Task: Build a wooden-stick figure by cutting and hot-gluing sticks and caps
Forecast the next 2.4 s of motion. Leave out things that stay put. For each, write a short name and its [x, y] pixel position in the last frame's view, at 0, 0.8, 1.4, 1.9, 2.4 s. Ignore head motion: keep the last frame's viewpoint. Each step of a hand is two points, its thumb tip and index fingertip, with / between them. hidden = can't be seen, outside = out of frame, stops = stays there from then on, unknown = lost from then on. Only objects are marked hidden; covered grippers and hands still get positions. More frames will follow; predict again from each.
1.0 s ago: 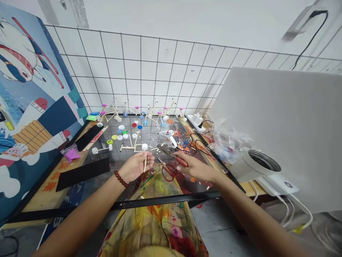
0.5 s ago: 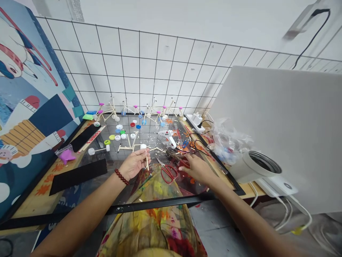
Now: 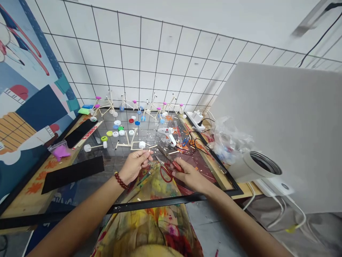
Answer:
red-handled pliers: [170, 161] [167, 168] [168, 176] [171, 168] [183, 160]
short wooden stick: [148, 154] [149, 158] [150, 159] [141, 152] [143, 152]
left hand: [152, 152]/[153, 154] [153, 155]/[153, 161] [153, 156]/[152, 164] [144, 150]/[144, 152] [148, 154]/[145, 153]
right hand: [172, 173]/[174, 170] [168, 178]/[170, 171] [168, 182]/[167, 184] [173, 174]/[173, 171] [182, 165]/[187, 161]

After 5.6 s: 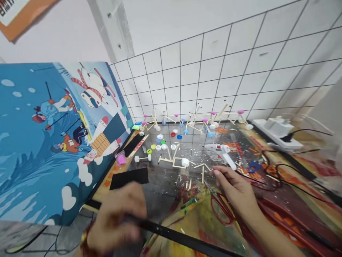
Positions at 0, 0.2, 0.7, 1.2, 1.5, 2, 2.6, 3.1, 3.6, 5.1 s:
red-printed chopstick wrapper: hidden hidden [142, 141] [138, 138] [153, 136] [217, 183] [237, 197] [299, 249] outside hidden
long wooden chopstick: hidden hidden hidden hidden [155, 133] [221, 181] [247, 196] [340, 252] hidden hidden
right hand: [215, 172]/[212, 169] [212, 176]/[209, 172] [208, 180]/[204, 176] [209, 180]/[203, 178] [208, 181]/[202, 176] [221, 175]/[204, 181] [296, 164]/[258, 164] outside unknown

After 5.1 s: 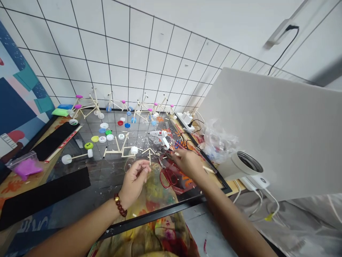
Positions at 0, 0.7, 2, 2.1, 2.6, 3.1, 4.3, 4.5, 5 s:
red-handled pliers: [185, 167] [185, 167] [185, 167] [185, 167] [185, 167] [185, 167] [175, 166] [173, 168] [173, 173]
red scissors: [167, 176] [167, 176] [167, 176] [165, 173] [167, 170] [169, 172] [169, 161] stops
short wooden stick: hidden hidden [145, 165] [145, 165] [145, 165] hidden [145, 174] [145, 174] hidden
long wooden chopstick: hidden [191, 161] [159, 164] [165, 171] [153, 164] [141, 166] [144, 164] [145, 164] [148, 168]
left hand: [149, 168]/[149, 164] [150, 167]/[151, 165] [158, 173]/[159, 179] [162, 179]/[163, 186] [153, 168]/[155, 174] [146, 158]/[148, 162] [150, 155]/[153, 160] [153, 154]/[154, 161] [155, 156]/[157, 165]
right hand: [171, 154]/[172, 158] [184, 126]/[176, 132] [167, 180]/[172, 177] [168, 180]/[171, 179] [168, 177]/[172, 181] [163, 180]/[170, 182] [183, 180]/[174, 176] [184, 181]/[173, 177] [177, 183]/[170, 180]

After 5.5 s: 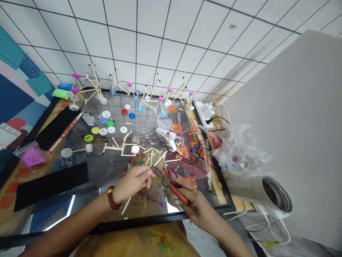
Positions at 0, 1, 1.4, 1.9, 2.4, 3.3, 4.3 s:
red-handled pliers: [172, 186] [169, 200] [171, 201] [170, 188] [170, 182] [178, 193] [187, 174]
long wooden chopstick: [144, 181] [148, 183] [149, 186] [148, 178] [147, 177] [130, 200] [133, 193]
short wooden stick piece: hidden hidden hidden hidden hidden [140, 162] [143, 169]
left hand: [153, 170]/[154, 179] [151, 184]/[151, 195] [154, 185]/[155, 193] [157, 177]/[154, 185] [155, 172]/[153, 180] [148, 171]/[150, 175] [150, 165]/[154, 166]
right hand: [176, 200]/[167, 192] [178, 211]/[167, 211] [180, 215]/[168, 211] [177, 197]/[175, 202] [177, 191]/[171, 189] [183, 204]/[185, 213] [190, 184]/[193, 183]

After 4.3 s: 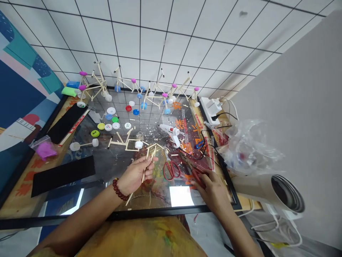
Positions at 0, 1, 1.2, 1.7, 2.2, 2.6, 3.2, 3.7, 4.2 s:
short wooden stick: hidden [145, 163] [140, 167] [112, 153] [94, 168] [61, 154] [72, 158] [111, 174] [131, 195]
long wooden chopstick: [137, 185] [133, 189] [133, 190] [130, 188] stops
short wooden stick piece: [146, 163] [149, 166] [146, 166] [160, 156] [109, 168] [79, 157] [98, 159] [137, 175] [146, 180]
left hand: [153, 158]/[157, 160] [152, 167]/[154, 165] [146, 166]/[147, 164] [118, 157]/[120, 155] [105, 165]/[109, 167] [82, 154]/[77, 155] [94, 154]/[92, 151] [132, 175]/[132, 170] [136, 182]/[147, 180]
right hand: [194, 180]/[197, 179] [148, 174]/[148, 178] [149, 170]/[148, 173] [168, 160]/[165, 160] [116, 183]/[114, 177] [125, 188]/[120, 188] [123, 184]/[120, 180] [139, 174]/[135, 175] [149, 181]/[148, 188]

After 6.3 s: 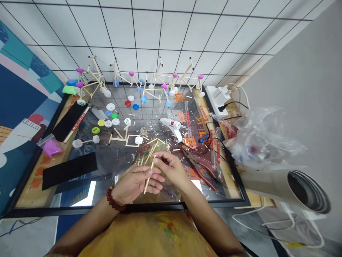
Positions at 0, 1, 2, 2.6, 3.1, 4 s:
short wooden stick: [149, 178] [128, 167] [149, 167] [152, 176] [154, 171] [155, 198]
long wooden chopstick: [148, 157] [148, 157] [152, 178] [153, 184] stops
left hand: [157, 171]/[162, 173] [134, 171]/[133, 175] [155, 167]/[158, 175] [160, 170]/[163, 176] [161, 168]/[165, 174] [161, 169]/[164, 168]
right hand: [153, 160]/[151, 159] [155, 171]/[152, 172] [152, 167]/[152, 159] [161, 156]/[158, 157] [159, 159]/[158, 160] [159, 210]/[150, 214]

